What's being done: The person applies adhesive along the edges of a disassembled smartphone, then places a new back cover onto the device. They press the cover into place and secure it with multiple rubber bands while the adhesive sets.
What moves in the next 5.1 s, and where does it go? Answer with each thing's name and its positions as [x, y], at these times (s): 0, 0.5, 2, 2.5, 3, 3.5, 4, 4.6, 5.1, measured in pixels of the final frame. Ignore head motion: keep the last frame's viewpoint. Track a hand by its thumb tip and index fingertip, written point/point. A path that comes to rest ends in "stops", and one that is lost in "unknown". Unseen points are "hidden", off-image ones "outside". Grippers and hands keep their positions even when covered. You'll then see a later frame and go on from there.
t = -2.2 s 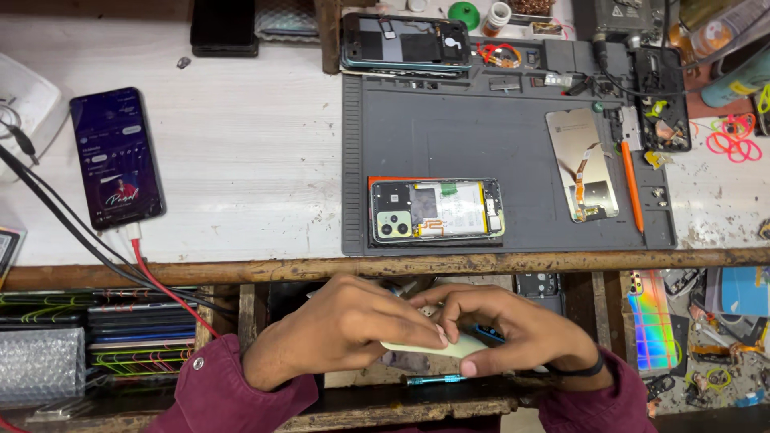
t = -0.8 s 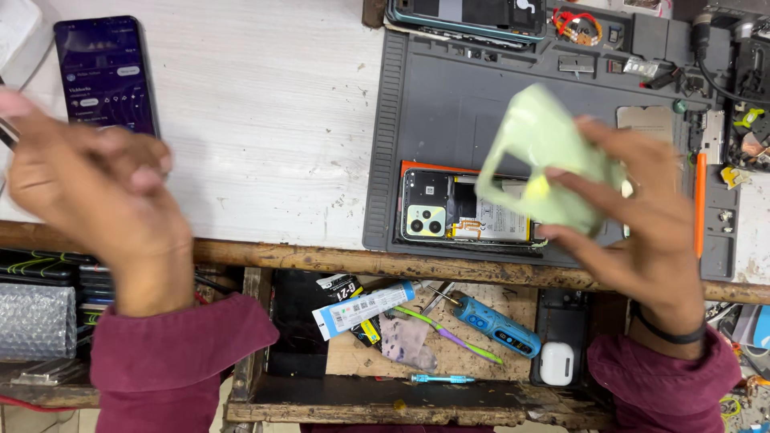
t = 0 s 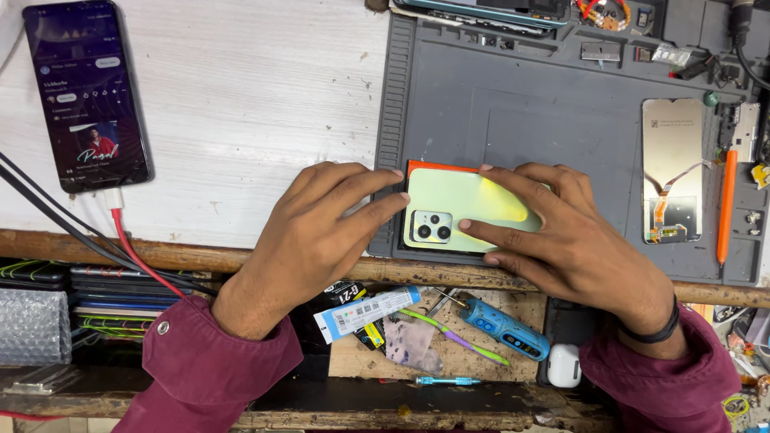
left hand: [375, 220]/[398, 197] [387, 245]/[401, 229] [411, 256]/[417, 240] [442, 260]/[461, 202] [438, 259]/[452, 205] [438, 258]/[454, 206] [435, 262]/[452, 210] [437, 264]/[453, 210] [440, 251]/[446, 213]
right hand: [490, 264]/[463, 227] [492, 265]/[464, 228] [497, 262]/[472, 227] [499, 260]/[469, 223] [498, 262]/[470, 224] [501, 263]/[468, 221] [507, 267]/[472, 223] [497, 262]/[473, 222] [497, 257]/[473, 222]

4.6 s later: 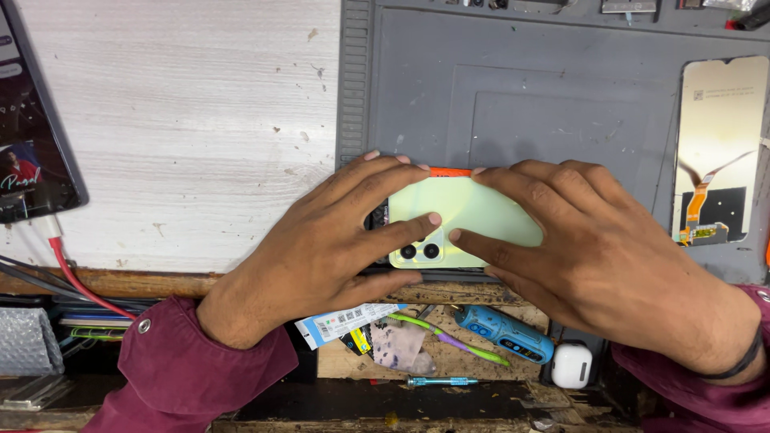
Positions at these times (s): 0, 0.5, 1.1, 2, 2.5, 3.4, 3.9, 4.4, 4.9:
light green phone back cover: [474, 221] [475, 220] [496, 233] [505, 225] [495, 212] [494, 208] [494, 207] [493, 225] [484, 222]
smartphone with printed screen film: [470, 225] [470, 225] [470, 225] [470, 225] [470, 225] [470, 225] [470, 225] [470, 225] [480, 211]
left hand: [420, 285]/[436, 223] [424, 268]/[430, 224] [463, 270]/[470, 184] [503, 272]/[542, 206] [496, 267]/[554, 220] [497, 272]/[567, 232] [500, 268]/[567, 229] [502, 276]/[549, 223] [400, 264]/[390, 174]
right hand: [492, 282]/[461, 236] [491, 275]/[461, 236] [523, 274]/[510, 187] [558, 283]/[590, 217] [560, 276]/[584, 225] [577, 263]/[600, 234] [579, 268]/[593, 254] [572, 264]/[597, 191] [556, 265]/[579, 169]

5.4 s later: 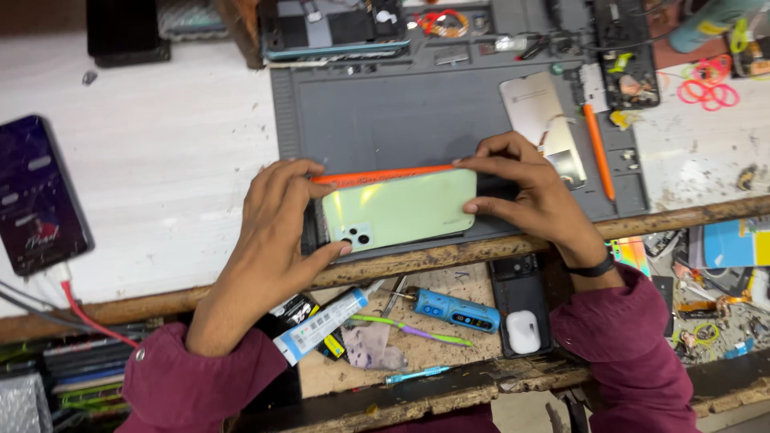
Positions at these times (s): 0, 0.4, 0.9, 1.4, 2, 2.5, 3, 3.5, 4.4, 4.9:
smartphone with printed screen film: [397, 210] [407, 211] [414, 166] [327, 152] [361, 170] [373, 196] [357, 179] [160, 91] [322, 135] [394, 236]
pink rubber band: hidden hidden hidden outside [750, 20] [401, 127] [379, 131] [293, 143] [345, 127] [422, 239]
left hand: [347, 248]/[323, 191] [358, 253]/[349, 181] [359, 198]/[317, 112] [330, 138]/[328, 111] [379, 148]/[370, 125] [392, 166]/[382, 111] [374, 147]/[379, 134] [68, 37]/[88, 32] [292, 86]/[286, 67] [412, 211]/[413, 198]
right hand: [465, 212]/[457, 167] [479, 202]/[474, 183] [521, 239]/[526, 218] outside [753, 32]/[751, 39] [415, 139]/[411, 131] [403, 176]/[397, 174] [525, 237]/[497, 262] [429, 190]/[410, 109] [404, 226]/[396, 143]

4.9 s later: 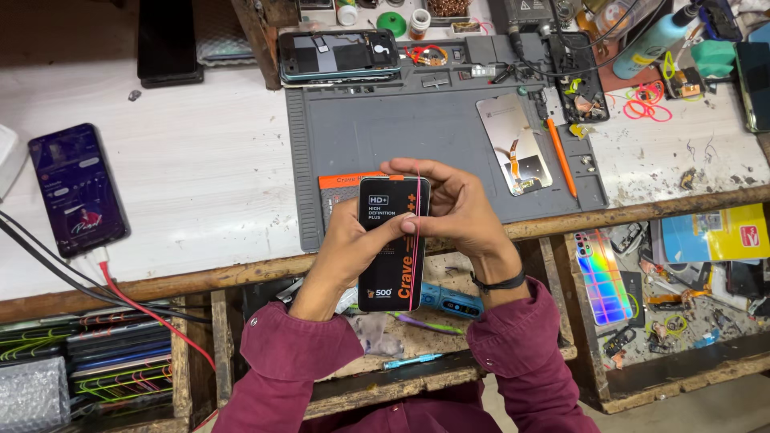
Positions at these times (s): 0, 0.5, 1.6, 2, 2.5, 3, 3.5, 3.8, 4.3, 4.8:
light green phone back cover: hidden hidden [437, 253] [423, 245] [361, 209] [365, 222] [376, 234] [355, 220] [229, 184] [249, 189]
smartphone with printed screen film: [392, 244] [388, 246] [437, 249] [423, 248] [361, 209] [365, 222] [376, 234] [355, 220] [229, 184] [249, 189]
pink rubber band: [416, 241] [411, 243] [410, 252] [410, 271] [342, 225] [348, 245] [356, 238] [339, 232] [232, 213] [249, 219]
pink rubber band: hidden hidden hidden hidden hidden hidden [396, 158] [371, 175] [342, 185] [341, 179]
left hand: [407, 218]/[408, 209] [405, 218]/[408, 210] [414, 262]/[422, 238] [407, 250]/[416, 228] [368, 214]/[363, 184] [381, 214]/[366, 178] [402, 219]/[384, 171] [370, 196]/[350, 159] [178, 161]/[191, 150] [208, 170]/[216, 165]
right hand: [402, 225]/[394, 160] [420, 218]/[402, 178] [440, 255]/[451, 232] [439, 290]/[457, 265] [529, 209]/[520, 186] [695, 114]/[700, 112] [421, 169]/[420, 163] [400, 208]/[402, 210] [576, 233]/[566, 255] [481, 181]/[455, 145]

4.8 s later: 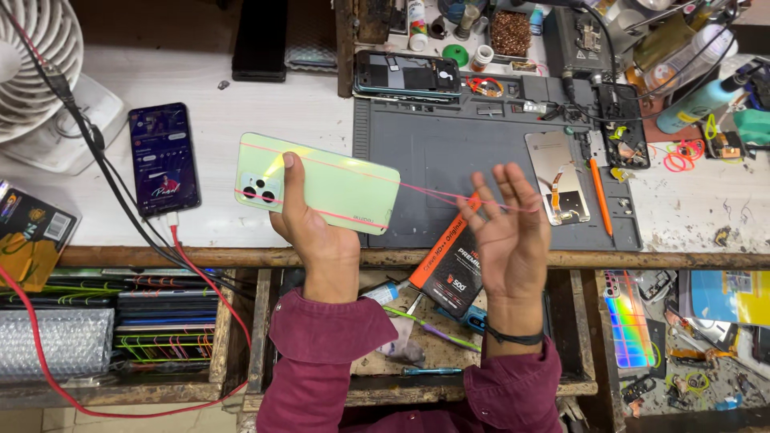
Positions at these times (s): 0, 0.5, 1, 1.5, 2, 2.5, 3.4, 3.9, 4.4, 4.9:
light green phone back cover: [318, 183] [396, 205] [438, 260] [430, 254] [406, 234] [396, 217] [414, 231] [452, 259] [451, 256] [442, 248]
smartphone with printed screen film: [318, 183] [396, 205] [438, 260] [430, 254] [406, 234] [396, 217] [414, 231] [452, 259] [451, 256] [442, 248]
pink rubber band: [313, 210] [382, 233] [416, 258] [407, 252] [381, 244] [380, 234] [395, 246] [436, 239] [439, 236] [422, 230]
pink rubber band: [403, 185] [423, 208] [467, 253] [452, 256] [423, 229] [407, 212] [436, 236] [469, 276] [468, 269] [464, 247]
pink rubber band: hidden hidden hidden hidden hidden [725, 153] [723, 138] [470, 205] [471, 228] [459, 222]
left hand: [289, 161]/[291, 157] [393, 172]/[386, 157] [460, 239]/[463, 238] [448, 225]/[449, 213] [389, 204]/[411, 205] [391, 183]/[398, 177] [418, 203]/[410, 182] [472, 238]/[448, 177] [473, 240]/[461, 218] [454, 227]/[435, 220]
right hand: [536, 204]/[508, 169] [471, 238]/[453, 181] [459, 247]/[459, 182] [455, 237]/[451, 209] [441, 289]/[438, 245] [724, 159]/[732, 148] [742, 127]/[736, 131] [481, 225]/[479, 217] [480, 246]/[476, 239] [471, 251]/[467, 231]

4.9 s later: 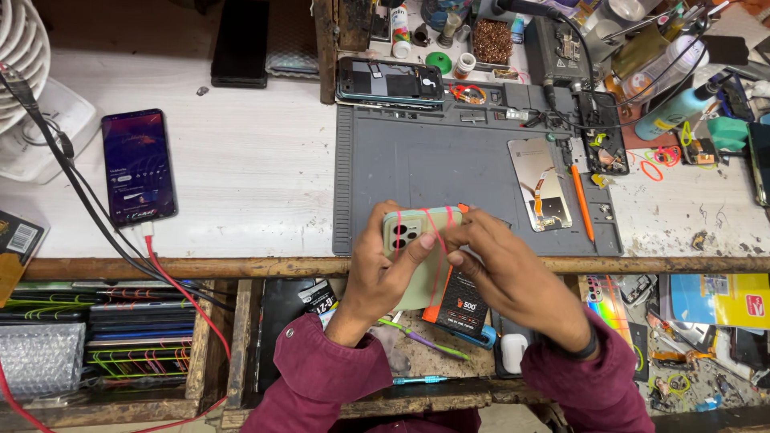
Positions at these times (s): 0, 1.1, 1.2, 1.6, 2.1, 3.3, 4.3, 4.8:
light green phone back cover: [420, 259] [277, 190] [282, 187] [312, 199] [332, 200] [415, 284] hidden hidden
smartphone with printed screen film: [420, 259] [277, 190] [282, 187] [312, 199] [332, 200] [415, 284] [367, 246] [330, 240]
pink rubber band: [398, 241] [268, 217] [272, 212] [310, 221] [326, 223] [390, 285] [388, 237] [351, 228]
pink rubber band: [442, 256] [285, 170] [285, 164] [313, 175] [337, 179] [435, 288] [348, 259] [312, 251]
pink rubber band: [436, 231] [390, 265] [396, 256] [438, 222] [422, 231] [416, 286] [364, 252] [328, 242]
left hand: [430, 237]/[412, 230] [221, 161]/[227, 146] [221, 162]/[232, 147] [259, 184]/[276, 166] [281, 186]/[287, 174] [417, 237]/[415, 243] [333, 202]/[354, 178] [292, 191]/[301, 165]
right hand: [449, 261]/[444, 240] [508, 364]/[504, 358] [575, 347]/[550, 356] [522, 238]/[530, 207] [482, 243]/[460, 190] [420, 273]/[415, 247] [392, 272]/[365, 255] [366, 305]/[371, 232]

